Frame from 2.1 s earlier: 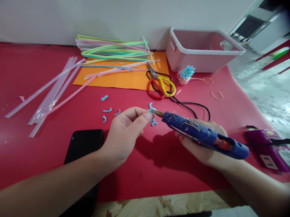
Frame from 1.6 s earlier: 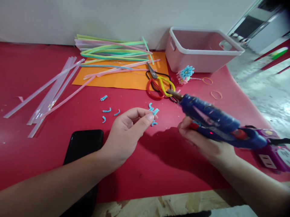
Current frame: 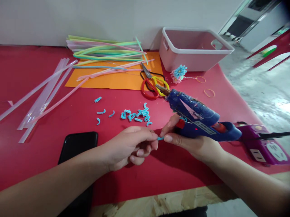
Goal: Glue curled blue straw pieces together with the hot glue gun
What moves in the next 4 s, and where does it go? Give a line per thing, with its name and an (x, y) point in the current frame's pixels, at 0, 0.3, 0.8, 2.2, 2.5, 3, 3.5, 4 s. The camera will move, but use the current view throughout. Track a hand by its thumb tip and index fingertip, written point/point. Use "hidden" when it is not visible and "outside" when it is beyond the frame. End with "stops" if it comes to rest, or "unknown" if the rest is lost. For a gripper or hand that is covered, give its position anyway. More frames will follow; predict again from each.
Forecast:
blue hot glue gun: (198, 118) (198, 113) (199, 114) (185, 131) (186, 132) (189, 132) (192, 134) (193, 135)
curled blue straw piece: (160, 139) (156, 128) (158, 129) (144, 113) (144, 112) (144, 112) (144, 114) (145, 116)
left hand: (159, 137)/(153, 148) (150, 130)/(150, 140) (153, 133)/(153, 144) (141, 115)/(146, 122) (141, 115)/(146, 123) (141, 114)/(147, 124) (143, 117)/(151, 126) (145, 116)/(151, 128)
right hand: (161, 137)/(168, 136) (162, 128)/(170, 127) (167, 127)/(169, 125) (174, 135)/(181, 138) (174, 135)/(177, 136) (175, 135)/(177, 137) (178, 137)/(177, 136) (177, 137)/(176, 136)

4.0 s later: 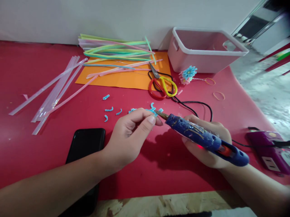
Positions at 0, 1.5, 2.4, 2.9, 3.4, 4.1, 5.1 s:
blue hot glue gun: (203, 137) (203, 138) (203, 136) (238, 113) (200, 113) (203, 116) (205, 110)
curled blue straw piece: (155, 115) (154, 114) (155, 113) (167, 123) (174, 138) (174, 141) (173, 135)
left hand: (155, 115)/(160, 127) (156, 116)/(162, 125) (154, 116)/(161, 125) (159, 127)/(162, 135) (163, 141)/(164, 143) (182, 138)/(169, 149) (166, 140)/(167, 140)
right hand: (185, 139)/(184, 137) (186, 140)/(184, 137) (185, 137)/(187, 138) (188, 123)/(193, 121) (176, 130)/(180, 129) (174, 138)/(178, 133) (177, 130)/(179, 125)

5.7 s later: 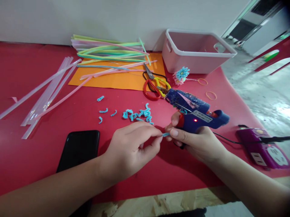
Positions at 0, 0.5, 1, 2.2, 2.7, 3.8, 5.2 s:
blue hot glue gun: (193, 112) (203, 132) (192, 134) (195, 134) (214, 120) (197, 118) (192, 114)
curled blue straw piece: (165, 134) (155, 113) (149, 110) (149, 111) (156, 116) (165, 139) hidden
left hand: (158, 139)/(162, 141) (150, 118)/(148, 123) (151, 115)/(144, 120) (151, 116)/(144, 120) (153, 121)/(150, 125) (168, 132)/(158, 142) (131, 122)/(130, 117)
right hand: (168, 131)/(171, 125) (175, 134)/(179, 136) (176, 138)/(180, 138) (177, 136)/(182, 137) (180, 130)/(183, 133) (169, 137)/(174, 133) (170, 126)/(175, 120)

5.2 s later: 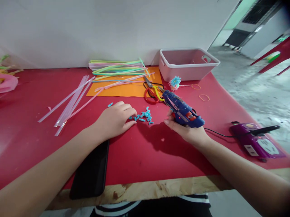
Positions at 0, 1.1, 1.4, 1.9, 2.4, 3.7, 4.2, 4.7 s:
blue hot glue gun: (181, 111) (180, 110) (184, 107) (180, 106) (178, 106) (178, 130) (180, 129) (180, 128)
curled blue straw piece: hidden (137, 112) (156, 119) (161, 126) (158, 125) (147, 114) stops
left hand: (135, 122)/(134, 118) (134, 113)/(133, 112) (156, 121)/(146, 120) (160, 127)/(155, 127) (156, 125)/(155, 129) (148, 117)/(144, 119) (148, 117)/(146, 119) (149, 116)/(147, 118)
right hand: (165, 121)/(169, 117) (163, 121)/(169, 119) (163, 120)/(169, 118) (162, 121)/(167, 118) (160, 120)/(166, 118) (171, 133)/(173, 130) (171, 131)/(175, 130) (171, 131)/(177, 130)

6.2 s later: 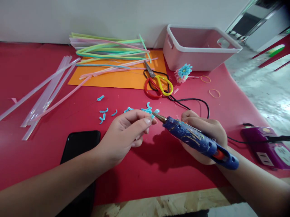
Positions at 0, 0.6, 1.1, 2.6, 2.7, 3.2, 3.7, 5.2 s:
blue hot glue gun: (196, 140) (196, 136) (195, 136) (190, 137) (191, 138) (192, 137) hidden (202, 113)
curled blue straw piece: (153, 116) (153, 116) (154, 117) (150, 114) (150, 114) (151, 114) (156, 118) (169, 137)
left hand: (154, 121)/(152, 125) (155, 121)/(150, 126) (154, 121)/(149, 129) (148, 116)/(152, 120) (149, 116)/(151, 120) (149, 117)/(152, 122) (154, 125)/(151, 132) (167, 137)/(165, 147)
right hand: (179, 141)/(187, 140) (180, 135)/(186, 135) (179, 138)/(190, 139) (179, 137)/(189, 139) (178, 139)/(186, 139) (180, 136)/(189, 139) unknown

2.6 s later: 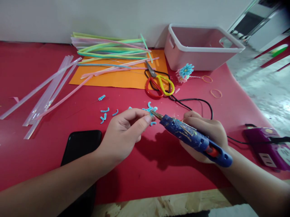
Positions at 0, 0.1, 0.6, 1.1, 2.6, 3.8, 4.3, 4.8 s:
blue hot glue gun: (192, 137) (192, 138) (193, 137) hidden (204, 113) (195, 133) (193, 135) (190, 136)
curled blue straw piece: (151, 114) (151, 113) (152, 114) (157, 118) (170, 137) (148, 109) (150, 111) (149, 111)
left hand: (150, 116)/(153, 120) (150, 116)/(153, 120) (151, 117)/(153, 122) (155, 125)/(153, 132) (168, 137)/(166, 147) (146, 111)/(146, 119) (146, 113)/(145, 120) (147, 115)/(143, 122)

